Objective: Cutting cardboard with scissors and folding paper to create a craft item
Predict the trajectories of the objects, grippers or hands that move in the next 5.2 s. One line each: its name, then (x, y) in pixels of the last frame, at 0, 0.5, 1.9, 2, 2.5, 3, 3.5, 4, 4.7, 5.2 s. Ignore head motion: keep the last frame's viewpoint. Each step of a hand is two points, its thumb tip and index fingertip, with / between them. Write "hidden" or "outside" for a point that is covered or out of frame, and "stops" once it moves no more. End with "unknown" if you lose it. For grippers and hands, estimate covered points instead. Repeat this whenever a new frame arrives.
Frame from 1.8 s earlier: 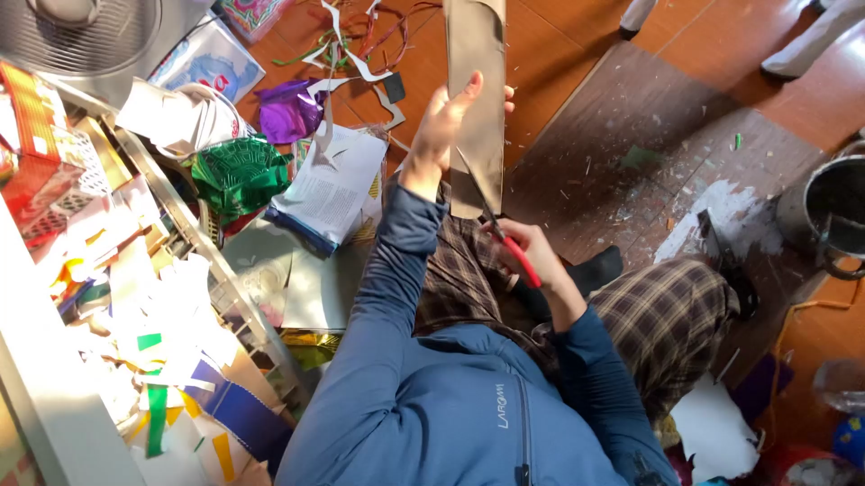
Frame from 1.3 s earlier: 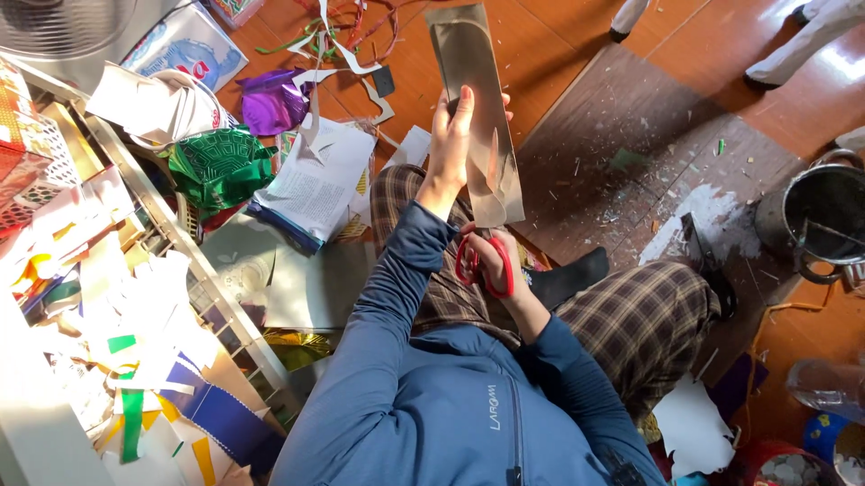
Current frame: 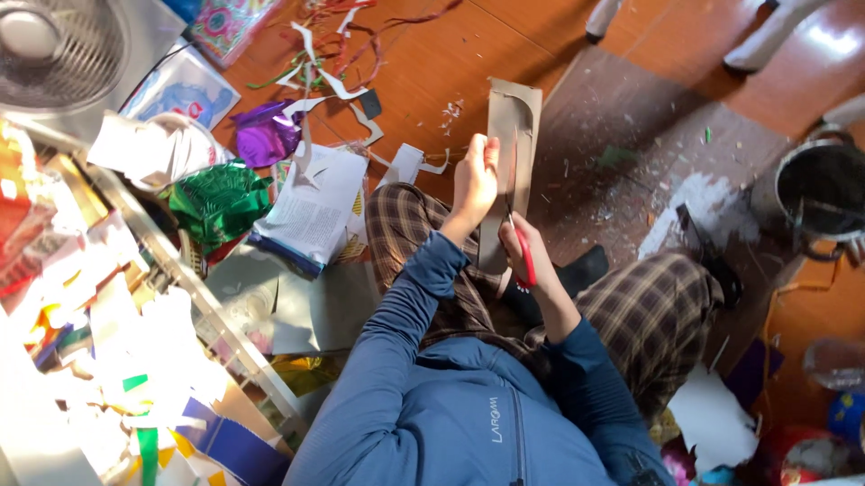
red-handled scissors: (515, 227) (546, 219) (625, 206) (636, 213) (627, 231) (624, 228) (588, 193) (581, 210) (575, 205) (578, 201)
long brown cardboard strip: (512, 169) (547, 192) (569, 208) (569, 208) (580, 220) (574, 235) (492, 178) (412, 230) (446, 227) (441, 224)
pointed leaf-shaped cardboard cutout: hidden hidden (489, 137) (466, 143) stops
left hand: (496, 140)/(493, 153) (538, 176)/(530, 186) (468, 169)/(454, 143) (499, 191)/(496, 185) (542, 260)/(537, 245) (521, 263)/(534, 249) (541, 224)/(518, 222) (459, 192)/(463, 177) (497, 216)/(492, 196) (495, 216)/(487, 194)
right hand: (503, 224)/(499, 238) (534, 209)/(527, 223) (616, 195)/(605, 204) (624, 202)/(616, 217) (615, 221)/(615, 221) (606, 214)/(635, 208) (566, 186)/(579, 189) (533, 224)/(566, 192) (536, 215)/(567, 192) (537, 213)/(567, 188)

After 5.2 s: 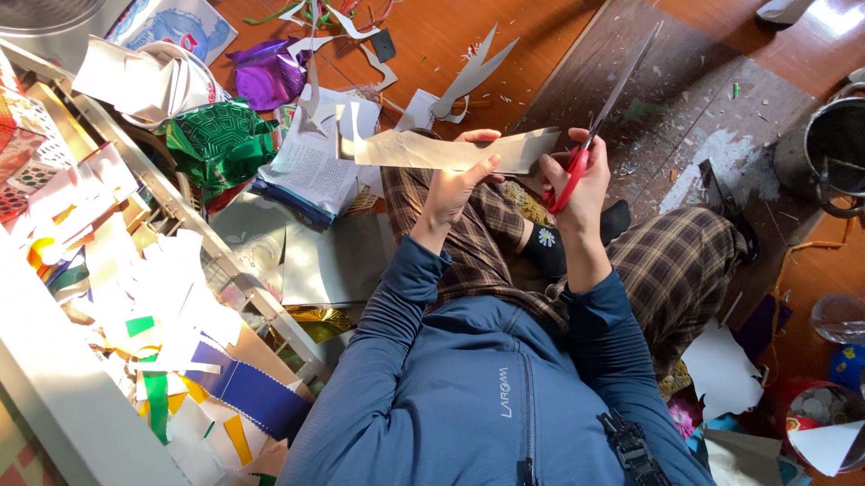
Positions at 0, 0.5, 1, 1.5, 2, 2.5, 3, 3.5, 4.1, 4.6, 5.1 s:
red-handled scissors: (585, 146) (572, 151) (579, 148) (572, 157) (525, 175) (518, 174) (526, 178) (527, 178) (512, 194) (515, 192) (494, 213)
long brown cardboard strip: (446, 153) (448, 157) (453, 158) (452, 159) (407, 154) (431, 172) (429, 167) (412, 140) (437, 64) (463, 72) (400, 92)
left hand: (500, 155)/(493, 133) (503, 160)/(495, 136) (515, 161)/(505, 130) (512, 160)/(508, 135) (477, 119)/(467, 110) (504, 138)/(504, 146) (510, 141)/(501, 132) (510, 136)/(492, 120) (474, 122)/(446, 75) (489, 141)/(472, 86) (425, 66)/(432, 33)
right hand: (542, 158)/(575, 132) (532, 161)/(559, 137) (533, 164)/(565, 133) (530, 176)/(557, 139) (507, 183)/(503, 170) (506, 180)/(495, 171) (506, 191)/(502, 174) (514, 190)/(509, 178) (501, 205)/(493, 196) (498, 198)/(494, 193) (483, 228)/(478, 216)

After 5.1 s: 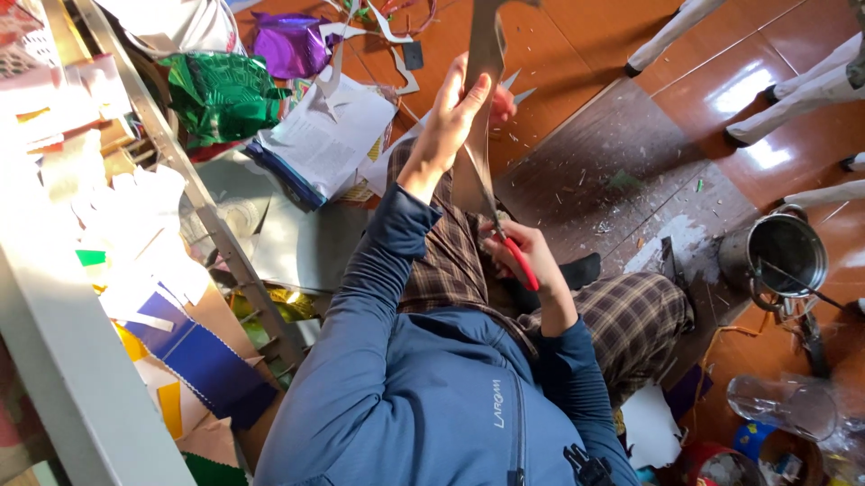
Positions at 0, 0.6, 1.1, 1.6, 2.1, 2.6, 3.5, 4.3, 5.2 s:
red-handled scissors: (499, 232) (491, 233) (501, 239) (512, 218) (517, 216) (528, 215) (551, 225) (562, 240) (553, 227)
long brown cardboard strip: (480, 94) (485, 113) (497, 132) (509, 144) (503, 184) (506, 193) (516, 219) (464, 120) (504, 142)
pointed leaf-shaped cardboard cutout: (518, 97) (518, 97) (518, 97) (518, 97) (518, 97) (518, 97) (518, 97) (518, 97) (529, 118)
left hand: (487, 79)/(495, 52) (475, 88)/(492, 97) (495, 111)/(493, 108) (511, 127)/(515, 132) (526, 132)/(520, 146) (534, 154)/(527, 159) (542, 199)/(540, 206) (468, 105)/(461, 106) (536, 132)/(521, 131)
right hand: (487, 244)/(482, 232) (479, 232)/(473, 229) (484, 231)/(482, 227) (496, 224)/(494, 220) (502, 217)/(503, 223) (514, 215)/(513, 218) (535, 224)/(532, 226) (552, 235)/(546, 237) (534, 220)/(535, 219)

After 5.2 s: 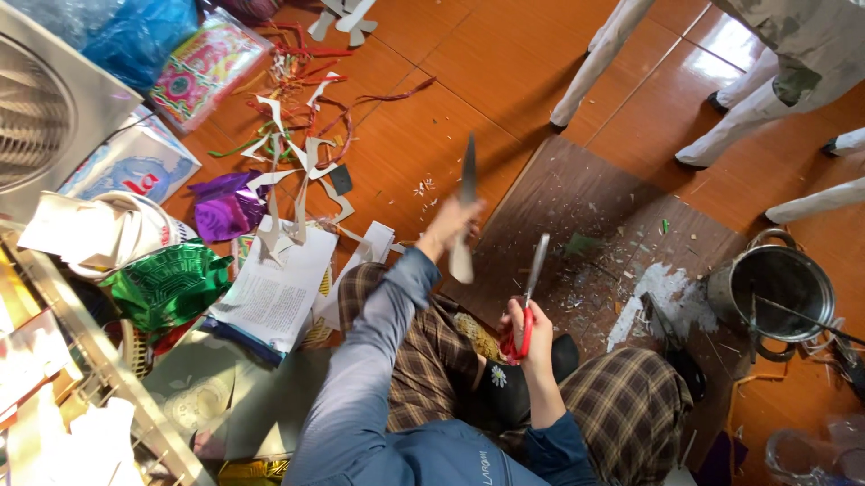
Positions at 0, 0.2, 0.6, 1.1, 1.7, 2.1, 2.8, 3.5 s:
red-handled scissors: (527, 302) (530, 294) (528, 291) (543, 293) (518, 305) (509, 341) (599, 371) outside
long brown cardboard strip: (465, 209) (493, 267) (472, 265) (371, 43) (384, 20) (384, 20) (384, 20) hidden
pointed leaf-shaped cardboard cutout: (465, 209) (493, 267) (471, 265) (371, 42) (384, 27) (384, 27) (384, 27) hidden
left hand: (486, 205)/(473, 203) (512, 251)/(506, 267) (483, 279)/(478, 275) (331, 46)/(325, 40) (531, 376)/(529, 367) (516, 354)/(511, 346) (510, 381)/(497, 367) (490, 374)/(477, 348)
right hand: (505, 302)/(508, 297) (500, 295)/(516, 285) (506, 293)/(517, 286) (525, 294)/(526, 289) (504, 314)/(516, 298) (521, 365)/(517, 337) (583, 409)/(602, 389) outside

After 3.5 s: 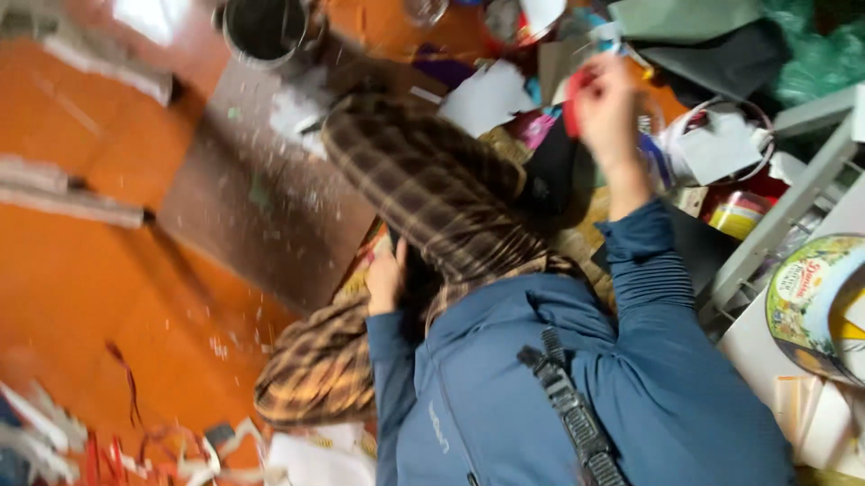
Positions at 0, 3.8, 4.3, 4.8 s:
red-handled scissors: (578, 92) outside stops
pale green paper with colourful cutout: (679, 16) (679, 16) (679, 16) (620, 42)
right hand: (583, 91)/(577, 77) (579, 46)/(586, 42) (652, 22)/(662, 6) unknown

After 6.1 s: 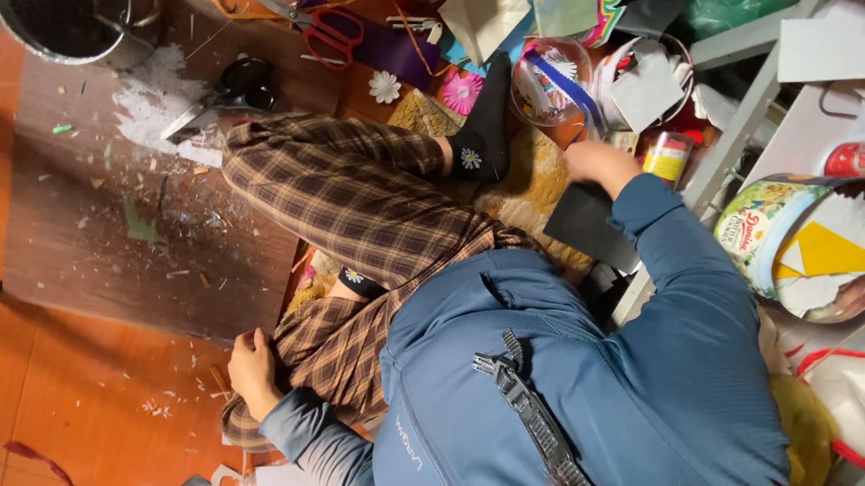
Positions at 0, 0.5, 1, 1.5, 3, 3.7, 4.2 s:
grey-green paper sheet: hidden hidden hidden (374, 416) (368, 377) (366, 363) (355, 359)
left hand: (258, 329)/(254, 335) (263, 347)/(259, 347) (285, 420)/(258, 432) (311, 360)/(305, 358) (382, 430)/(377, 431) (379, 418)/(390, 411) (387, 406)/(389, 400)
right hand: (571, 176)/(570, 168) (430, 138)/(444, 140) (314, 302)/(307, 295) (271, 263)/(256, 254) (243, 246)/(228, 243) (237, 247)/(223, 244) (244, 250)/(229, 244)

